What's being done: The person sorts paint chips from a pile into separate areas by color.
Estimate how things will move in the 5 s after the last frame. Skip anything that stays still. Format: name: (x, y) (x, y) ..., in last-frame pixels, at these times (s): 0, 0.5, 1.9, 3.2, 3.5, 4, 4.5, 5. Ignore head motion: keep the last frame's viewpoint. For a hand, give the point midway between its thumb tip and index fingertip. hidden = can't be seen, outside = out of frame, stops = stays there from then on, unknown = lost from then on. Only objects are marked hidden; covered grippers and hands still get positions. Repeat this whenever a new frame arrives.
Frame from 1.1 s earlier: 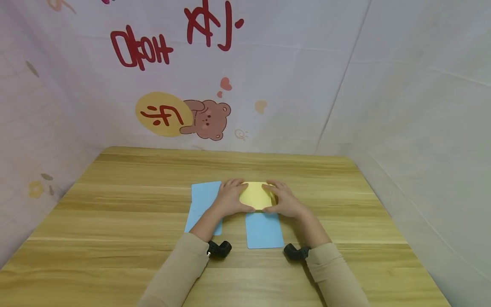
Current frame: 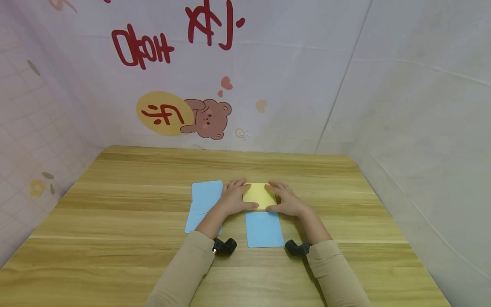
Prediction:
light blue square paint chip: (207, 194) (207, 194) (207, 194) (208, 195) (208, 196) (213, 198) (223, 201) (239, 208)
left hand: (255, 195) (246, 191) (203, 193) (201, 195) (202, 196) (206, 199) (215, 203) (232, 210)
right hand: (266, 197) (262, 195) (219, 195) (214, 195) (214, 195) (219, 196) (229, 200) (247, 209)

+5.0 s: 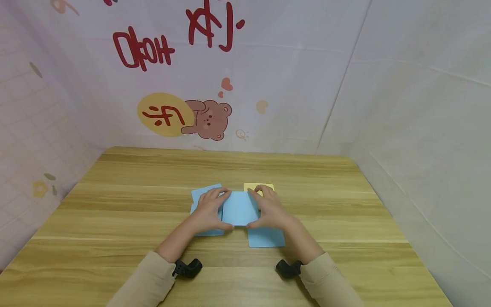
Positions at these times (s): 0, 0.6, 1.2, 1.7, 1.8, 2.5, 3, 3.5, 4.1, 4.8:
light blue square paint chip: (240, 208) (258, 223) (264, 230) (263, 233) (262, 234) (251, 238) stops
left hand: (233, 210) (252, 223) (259, 231) (258, 232) (258, 232) (246, 220) (221, 206) (207, 202) (201, 202) (200, 204)
right hand: (247, 209) (266, 224) (272, 231) (272, 232) unknown

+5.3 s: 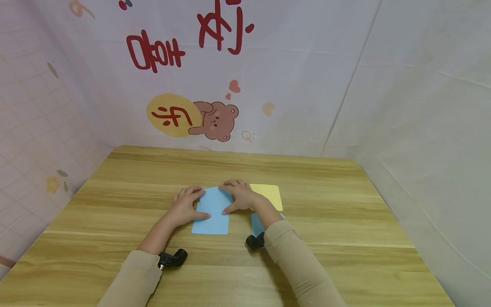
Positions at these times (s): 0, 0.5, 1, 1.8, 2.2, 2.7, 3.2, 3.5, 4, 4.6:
light blue square paint chip: (215, 201) (216, 202) (217, 204) (235, 212) (247, 219) (262, 226) (270, 230) stops
left hand: (207, 204) (208, 204) (209, 206) (228, 214) (240, 220) (254, 226) (263, 231) (263, 231) (262, 232) (248, 228)
right hand: (220, 200) (219, 200) (220, 202) (239, 212) (251, 219) (265, 228) (273, 232) (273, 232) (274, 232) (267, 227)

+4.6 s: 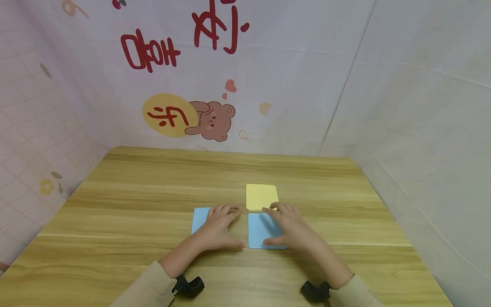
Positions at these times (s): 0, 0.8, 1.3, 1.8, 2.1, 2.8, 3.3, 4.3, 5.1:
light blue square paint chip: (202, 219) (202, 219) (202, 219) (209, 222) (209, 222) (207, 223) (208, 225) (232, 228) (265, 228)
left hand: (245, 229) (212, 226) (203, 224) (203, 225) (203, 225) (203, 225) (205, 226) (232, 228) (259, 229)
right hand: (263, 227) (232, 226) (221, 225) (219, 223) (218, 224) (217, 224) (218, 225) (242, 227) (270, 229)

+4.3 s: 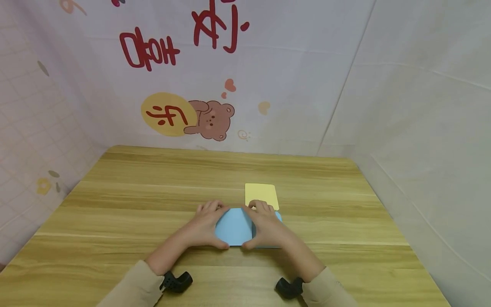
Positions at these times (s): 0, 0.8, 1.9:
light blue square paint chip: (234, 227) (262, 227) (268, 230)
left hand: (231, 227) (258, 228) (263, 232)
right hand: (241, 227) (269, 229) (275, 233)

